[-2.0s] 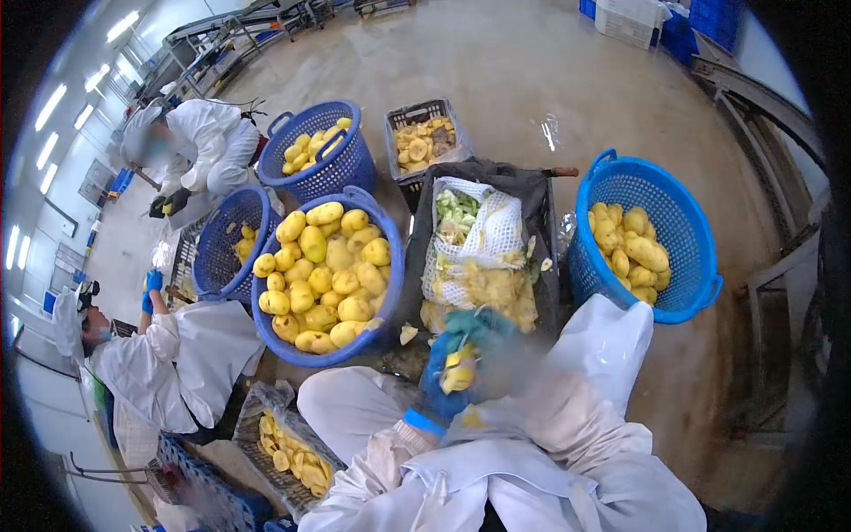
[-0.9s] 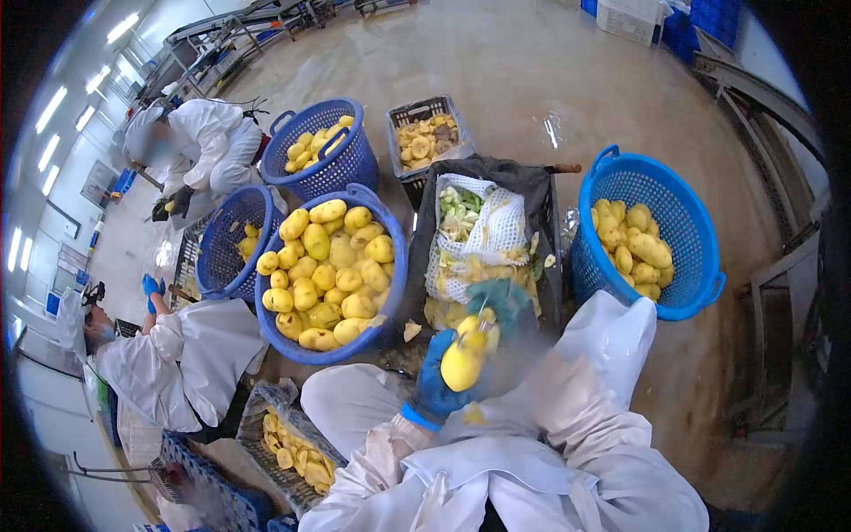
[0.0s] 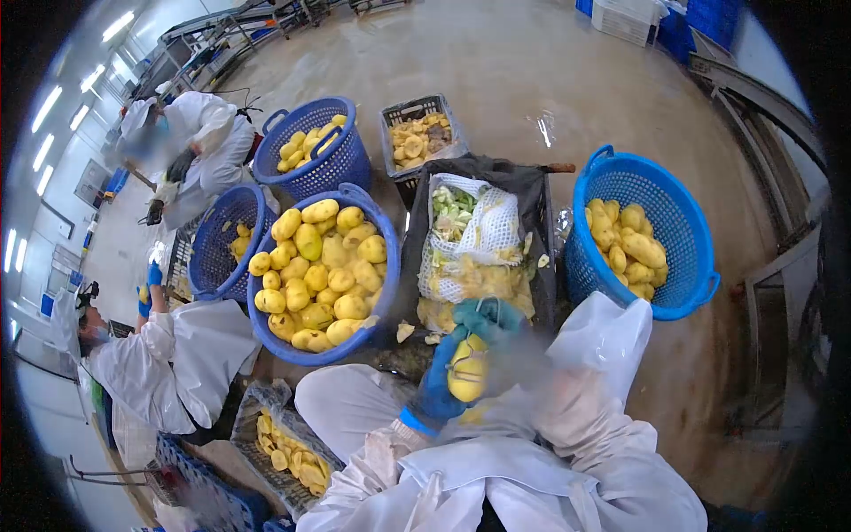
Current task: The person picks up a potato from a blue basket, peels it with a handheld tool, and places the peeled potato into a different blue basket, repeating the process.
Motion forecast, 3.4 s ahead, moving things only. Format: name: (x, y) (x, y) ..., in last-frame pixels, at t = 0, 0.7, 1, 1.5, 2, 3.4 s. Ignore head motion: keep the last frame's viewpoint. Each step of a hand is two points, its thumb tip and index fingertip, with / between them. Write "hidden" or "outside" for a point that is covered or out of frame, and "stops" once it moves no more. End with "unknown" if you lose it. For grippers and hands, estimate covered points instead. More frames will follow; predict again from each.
metal vegetable peeler: (472, 359) (502, 316) (488, 320) (489, 330) (484, 328) (490, 312)
left hand: (450, 348)/(469, 337) (472, 371)/(464, 332) (448, 356)/(473, 344) (436, 339)/(469, 332) (466, 363)/(470, 345) (477, 365)/(476, 326)
right hand: (485, 312)/(473, 314) (521, 279)/(507, 279) (493, 303)/(487, 299) (497, 308)/(491, 294) (499, 299)/(488, 299) (508, 272)/(490, 276)

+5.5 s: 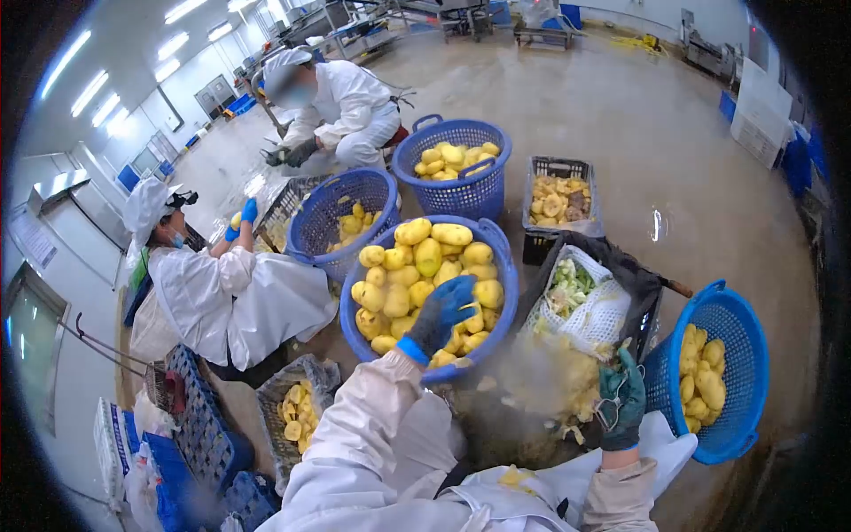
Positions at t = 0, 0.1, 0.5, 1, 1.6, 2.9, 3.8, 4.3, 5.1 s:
metal vegetable peeler: (608, 410) (605, 410) (592, 405) (597, 397) (643, 364) (598, 390) (607, 393) (598, 391) (591, 396)
long yellow potato: (443, 358) (443, 358) (437, 355) (448, 349) (576, 357) (557, 425) (558, 433) (555, 436) (563, 440)
left hand: (464, 298)/(469, 281) (434, 307)/(435, 293) (433, 356)/(435, 335) (445, 362)/(450, 341) (551, 340)/(574, 344) (554, 440)/(554, 399) (544, 426)/(558, 408) (532, 413)/(562, 418) (543, 428)/(561, 419)
right hand: (631, 366)/(622, 354) (629, 370)/(618, 357) (610, 363)/(601, 359) (614, 356)/(598, 354) (629, 359)/(619, 353) (618, 368)/(607, 366) (627, 375)/(614, 373) (617, 371)/(606, 369) (620, 370)/(605, 372)

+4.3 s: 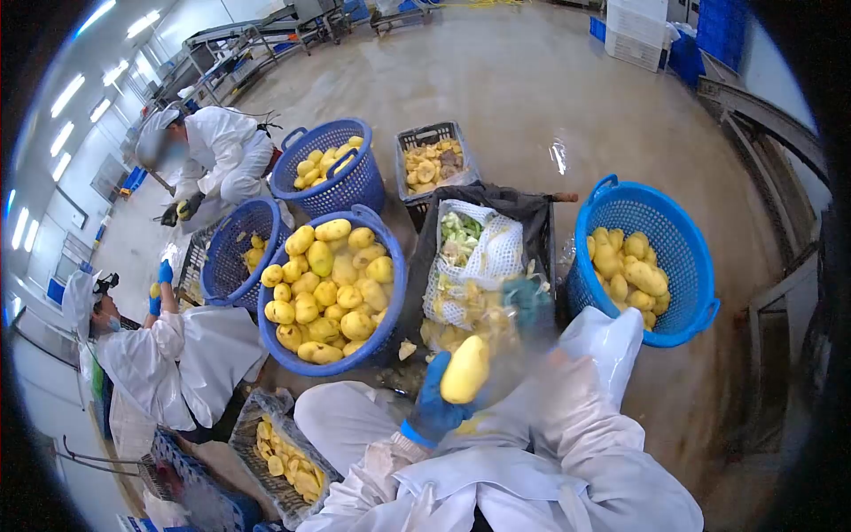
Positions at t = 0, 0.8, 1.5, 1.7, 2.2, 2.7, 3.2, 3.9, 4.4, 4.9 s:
metal vegetable peeler: (503, 317) (495, 323) (483, 339) (492, 317) (495, 324) (492, 328) (476, 346) (492, 330) (500, 323) (469, 344)
left hand: (440, 357)/(475, 353) (449, 366)/(473, 354) (441, 370)/(466, 352) (445, 369)/(466, 349) (436, 351)/(459, 342) (444, 351)/(457, 342) (446, 351)/(464, 345) (474, 375)/(463, 346) (435, 349)/(462, 342) (439, 362)/(460, 351)
right hand: (514, 292)/(502, 293) (513, 289)/(499, 296) (498, 293)/(487, 301) (508, 291)/(501, 297) (502, 297)/(490, 301) (500, 304)/(488, 308) (497, 310)/(483, 312) (514, 290)/(498, 295) (520, 293)/(503, 299) (487, 306)/(474, 311)

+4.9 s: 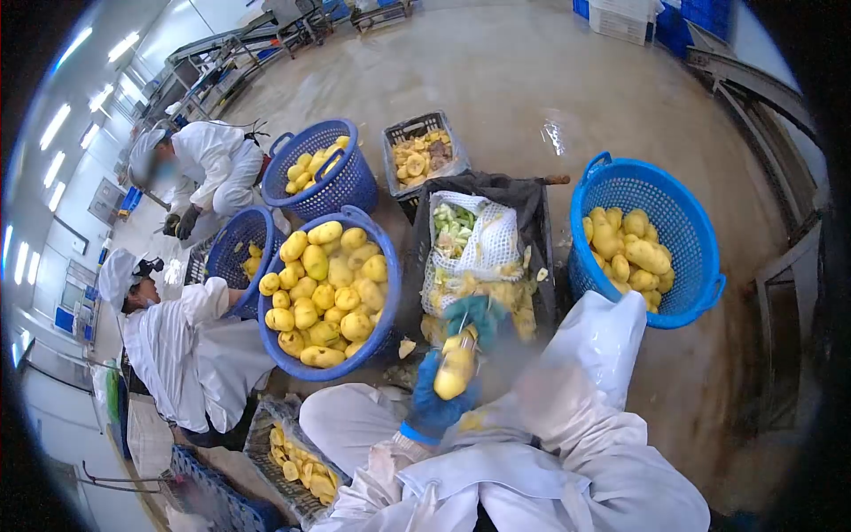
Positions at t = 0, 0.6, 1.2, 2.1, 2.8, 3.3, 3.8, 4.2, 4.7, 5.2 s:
metal vegetable peeler: (463, 340) (496, 307) (488, 313) (467, 340) (486, 320) (485, 317) (478, 324) (498, 312) (497, 307) (478, 324)
left hand: (433, 361)/(456, 347) (427, 356)/(457, 340) (443, 370)/(451, 337) (479, 380)/(451, 345) (472, 372)/(451, 351) (472, 372)/(451, 351) (428, 350)/(461, 341) (435, 353)/(459, 344) (471, 384)/(450, 349) (439, 363)/(455, 345)
right hand: (479, 301)/(466, 307) (506, 270)/(490, 276) (506, 267)/(489, 273) (490, 294)/(472, 302) (494, 293)/(478, 299) (486, 295)/(472, 298) (503, 284)/(482, 293) (505, 283)/(493, 284) (503, 277)/(482, 286) (492, 286)/(480, 292)

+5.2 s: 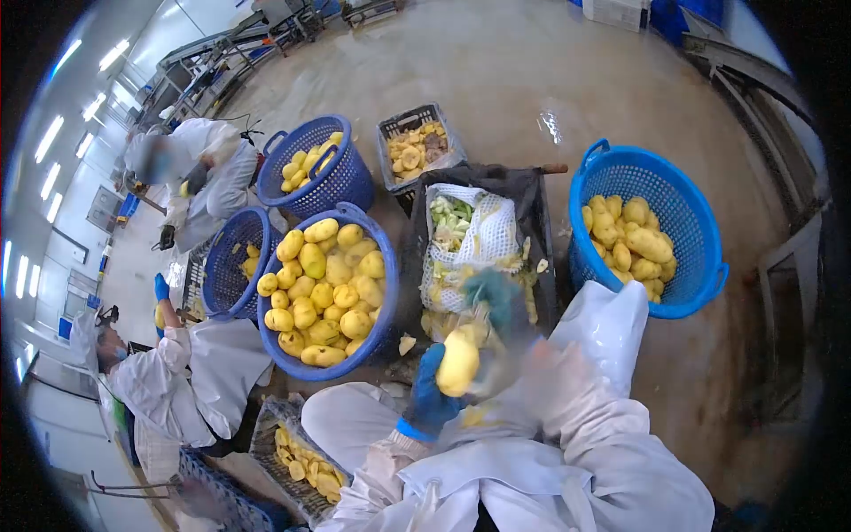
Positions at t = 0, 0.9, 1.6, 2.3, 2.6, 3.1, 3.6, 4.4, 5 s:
metal vegetable peeler: (477, 319) (488, 314) (472, 323) (490, 316) (503, 305) (495, 304) (483, 300) (509, 289) (516, 267)
long yellow potato: (459, 362) (447, 357) (456, 356) (450, 351) (450, 353) (446, 350) (432, 352) (451, 346) (258, 131)
left hand: (438, 361)/(454, 342) (453, 361)/(453, 337) (472, 368)/(447, 341) (428, 338)/(439, 332) (430, 337)/(438, 332) (423, 338)/(435, 332) (425, 341)/(433, 334) (444, 337)/(441, 317) (287, 214)/(295, 202)
right hand: (491, 279)/(478, 287) (492, 288)/(476, 291) (486, 282)/(473, 291) (503, 290)/(489, 295) (519, 276)/(504, 283) (507, 277)/(496, 283) (489, 279)/(471, 277) (527, 233)/(508, 243) (533, 215)/(517, 230)

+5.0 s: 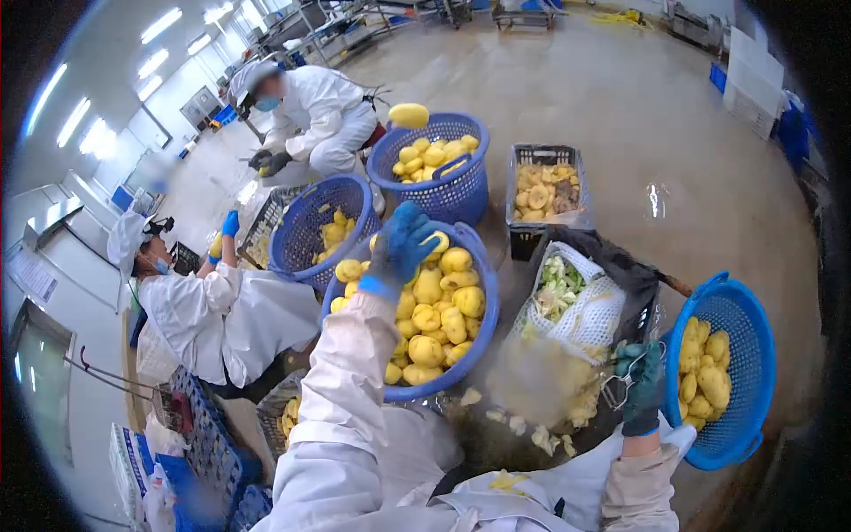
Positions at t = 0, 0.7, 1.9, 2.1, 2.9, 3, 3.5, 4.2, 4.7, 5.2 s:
metal vegetable peeler: (617, 387) (611, 394) (580, 409) (548, 430) (571, 413) (564, 421) (578, 417) (547, 433) (595, 416) (568, 428)
plump yellow potato: (425, 351) (439, 354) (512, 448) (518, 453) (520, 469) (521, 465) (521, 459) (529, 454) (523, 461) (530, 455)
left hand: (410, 226)/(423, 214) (441, 367)/(435, 337) (502, 428)/(528, 420) (509, 440)/(527, 424) (524, 482)/(528, 433) (525, 483)/(529, 429) (531, 479)/(519, 425) (536, 480)/(526, 423) (507, 458)/(536, 440) (507, 450)/(536, 433)
right hand: (656, 345)/(635, 353) (642, 348)/(628, 352) (589, 384)/(579, 381) (561, 402)/(551, 398) (570, 399)/(569, 386) (574, 396)/(572, 387) (583, 398)/(575, 397) (593, 408)/(581, 400) (605, 406)/(588, 401) (596, 411)/(576, 408)

